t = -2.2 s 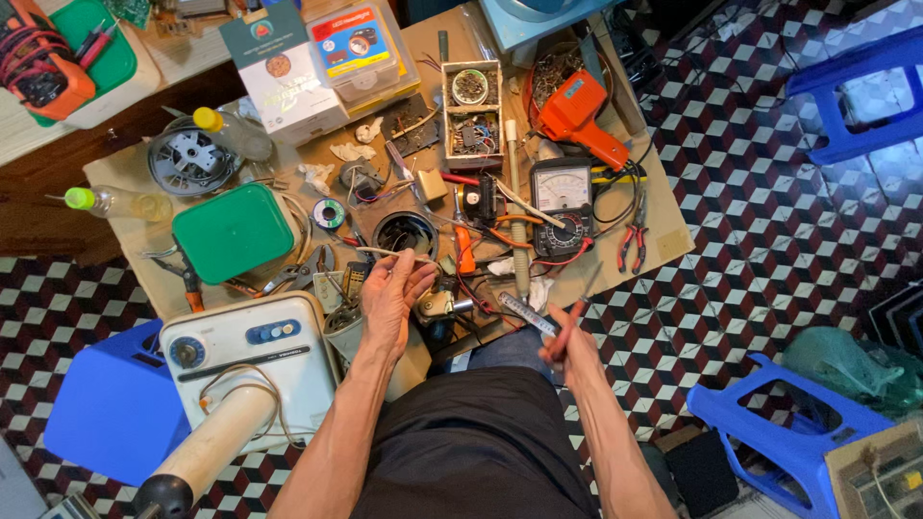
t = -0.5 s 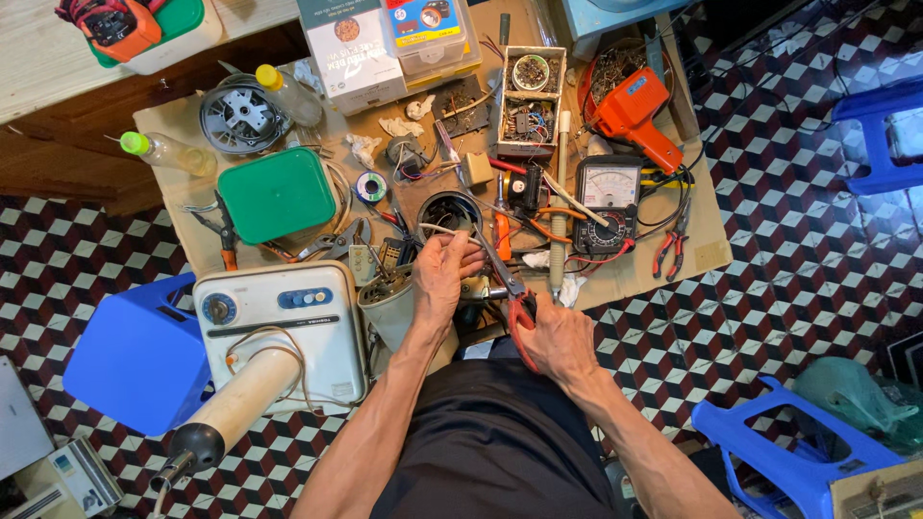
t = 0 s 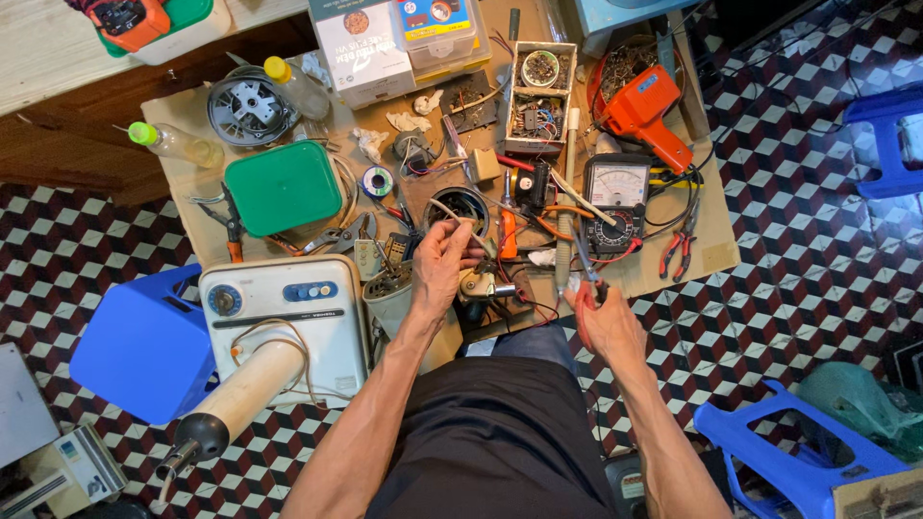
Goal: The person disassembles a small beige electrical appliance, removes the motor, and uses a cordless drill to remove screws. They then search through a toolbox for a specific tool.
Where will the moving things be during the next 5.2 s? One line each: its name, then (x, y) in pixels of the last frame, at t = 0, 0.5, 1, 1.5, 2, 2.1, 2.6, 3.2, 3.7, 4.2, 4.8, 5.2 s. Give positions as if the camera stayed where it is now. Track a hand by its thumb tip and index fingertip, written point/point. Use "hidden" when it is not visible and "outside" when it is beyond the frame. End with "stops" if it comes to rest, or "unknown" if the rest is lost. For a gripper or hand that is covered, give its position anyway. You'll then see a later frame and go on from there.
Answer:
red-handled scissors: (590, 275) (592, 255) (610, 254) stops
short beige cable sleeve: (463, 223) (462, 224) (490, 237) (494, 249) (521, 247) (535, 247) (553, 226) (544, 225) (539, 230) (531, 289) (516, 288) (457, 252)
beige fan motor head: (402, 313) (402, 313) (402, 313) (402, 313) (402, 313) (402, 313) (402, 313) (402, 313) (402, 313) (419, 282) (369, 321) (187, 277)
left hand: (465, 224)/(473, 227) (460, 222)/(469, 216) (476, 243)/(485, 222) (479, 247)/(480, 234) (408, 266)/(371, 249) (416, 276)/(386, 253) (521, 246)/(521, 239) (517, 235)/(520, 234) (513, 233)/(519, 236) (438, 310)/(375, 290) (433, 308)/(392, 289) (371, 271)/(311, 208)
right hand: (568, 294)/(604, 298) (590, 276)/(621, 265) (565, 252)/(562, 248) (517, 260)/(513, 255) (524, 257)/(520, 268) (527, 256)/(522, 251) (555, 218)/(557, 214) (555, 211)/(556, 219) (549, 210)/(551, 226) (543, 299)/(541, 295) (500, 305)/(513, 302) (451, 276)/(455, 252)

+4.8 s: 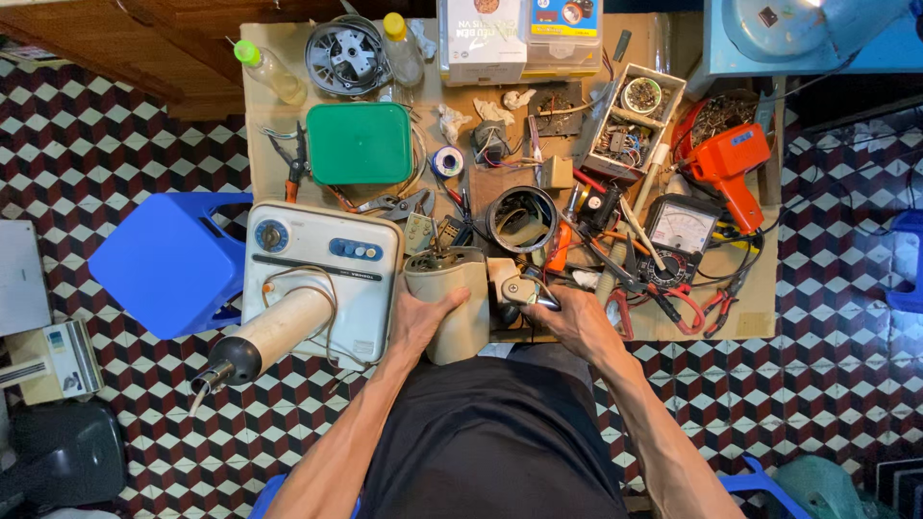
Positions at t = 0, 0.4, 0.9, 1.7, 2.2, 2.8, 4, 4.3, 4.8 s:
short beige cable sleeve: (548, 296) (515, 248) (489, 184) (484, 180) (495, 193) hidden (516, 184) (517, 186) (523, 192)
beige fan motor head: (454, 301) (413, 221) (391, 103) (403, 128) (396, 144) (404, 133) (389, 152) (385, 158) (384, 164)
left hand: (465, 295)/(423, 264) (427, 244)/(378, 163) (380, 119)/(372, 49) (350, 97)/(368, 102) (336, 148)/(340, 141) (409, 178)/(382, 120) (465, 207)/(458, 171) stops
right hand: (530, 309)/(540, 308) (502, 270)/(512, 248) (470, 204)/(491, 199) (458, 224)/(477, 218) (490, 209)/(497, 184) (492, 207)/(498, 189) (549, 181)/(550, 177) (554, 198)/(565, 186) (513, 189)/(512, 199)

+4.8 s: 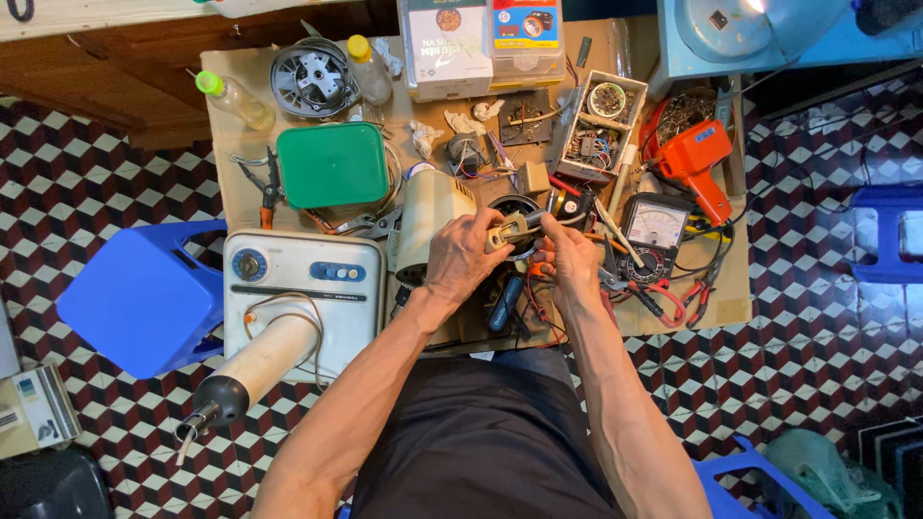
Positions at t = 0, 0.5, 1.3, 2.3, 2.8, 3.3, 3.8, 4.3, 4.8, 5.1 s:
short beige cable sleeve: (555, 223) (567, 245) (563, 254) (470, 295) (418, 281) (425, 265) (455, 271) (547, 269) (552, 263) (543, 262)
beige fan motor head: (437, 221) (426, 219) (434, 217) (427, 193) (418, 180) (421, 172) (433, 182) (433, 215) (423, 213) (423, 213)
left hand: (511, 249)/(496, 218) (508, 252)/(509, 225) (498, 249)/(498, 207) (448, 248)/(419, 211) (436, 241)/(404, 216) (444, 240)/(411, 213) (472, 246)/(453, 203) (487, 256)/(476, 212) (525, 274)/(523, 257) (526, 283)/(523, 263)
right hand: (546, 222)/(544, 230) (587, 237)/(577, 236) (569, 249)/(557, 248) (465, 318)/(463, 291) (428, 330)/(404, 300) (413, 316)/(411, 292) (469, 278)/(463, 296) (564, 257)/(554, 247) (571, 260)/(554, 260) (564, 253)/(552, 258)

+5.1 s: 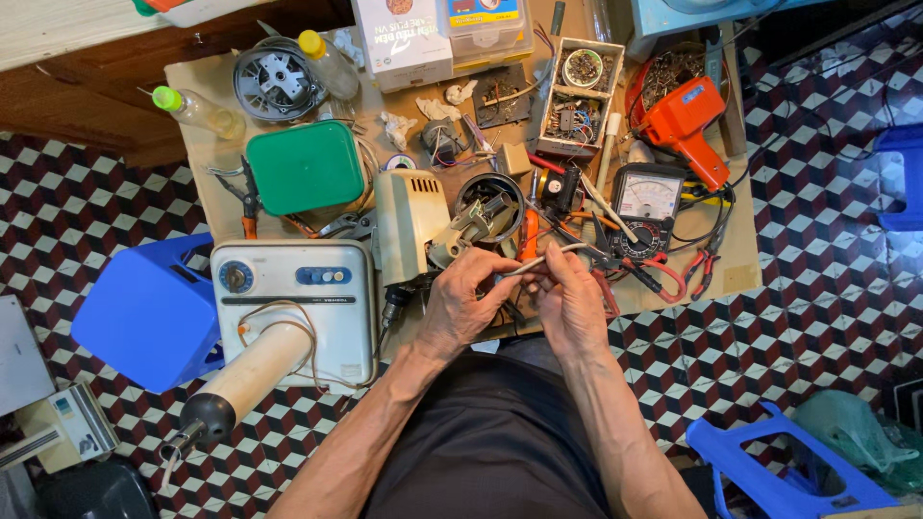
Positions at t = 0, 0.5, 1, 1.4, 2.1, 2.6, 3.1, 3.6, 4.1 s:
short beige cable sleeve: (537, 261) (531, 260) (527, 259) (530, 258) (525, 257) (526, 227) (530, 236) (533, 242) (545, 202)
left hand: (519, 282)/(515, 264) (513, 274)/(507, 262) (510, 275)/(511, 259) (508, 275)/(510, 262) (504, 278)/(499, 270) (509, 236)/(507, 219) (523, 232)/(518, 226) (475, 255)/(445, 206) (486, 264)/(465, 222)
right hand: (558, 250)/(547, 256) (553, 246)/(543, 255) (550, 245)/(540, 253) (552, 246)/(533, 245) (546, 246)/(534, 235) (548, 215)/(537, 213) (546, 244)/(544, 226) (569, 212)/(544, 220) (595, 197)/(584, 195)

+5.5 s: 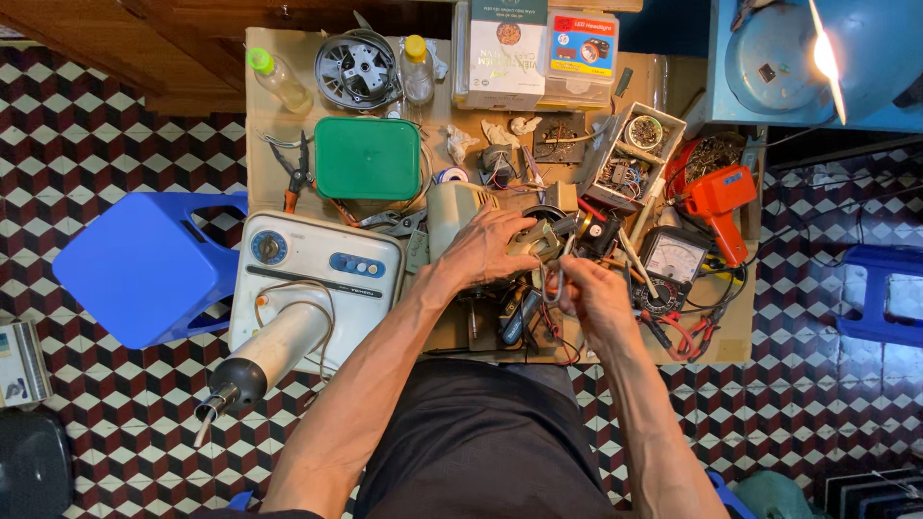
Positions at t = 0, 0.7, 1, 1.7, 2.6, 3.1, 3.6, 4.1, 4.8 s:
short beige cable sleeve: (561, 274) (538, 278) (528, 272) (534, 243) (580, 225) hidden hidden hidden hidden
beige fan motor head: (464, 222) (465, 222) (467, 219) (498, 211) (570, 183) (565, 171) (552, 169) (525, 179) (499, 174)
left hand: (531, 266)/(530, 220) (529, 251)/(530, 225) (527, 250)/(532, 239) (545, 239)/(538, 229) (589, 220)/(583, 210) (539, 229)/(533, 219) (529, 229)/(518, 220) (505, 234)/(494, 229) (442, 230)/(436, 224)
right hand: (568, 259)/(556, 269) (544, 258)/(533, 266) (538, 251)/(532, 266) (551, 237)/(543, 251) (608, 206)/(598, 184) (591, 218)/(586, 196) (578, 221)/(562, 197) (548, 244)/(524, 205) (478, 225)/(470, 190)

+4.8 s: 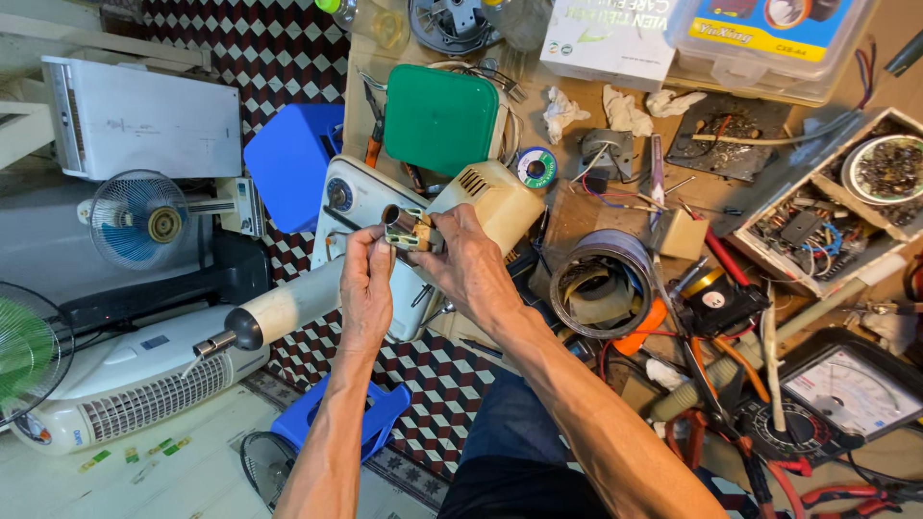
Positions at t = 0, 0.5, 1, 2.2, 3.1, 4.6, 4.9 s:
beige fan motor head: (479, 215) (474, 216) (478, 240) outside outside (864, 504) (838, 499)
left hand: (383, 245)/(390, 235) (396, 239)/(384, 220) (446, 248)/(424, 231) outside outside outside outside
right hand: (415, 260)/(430, 217) (412, 253)/(422, 214) (506, 265)/(506, 263) outside (906, 517)/outside outside/(883, 482) (872, 513)/(822, 455)

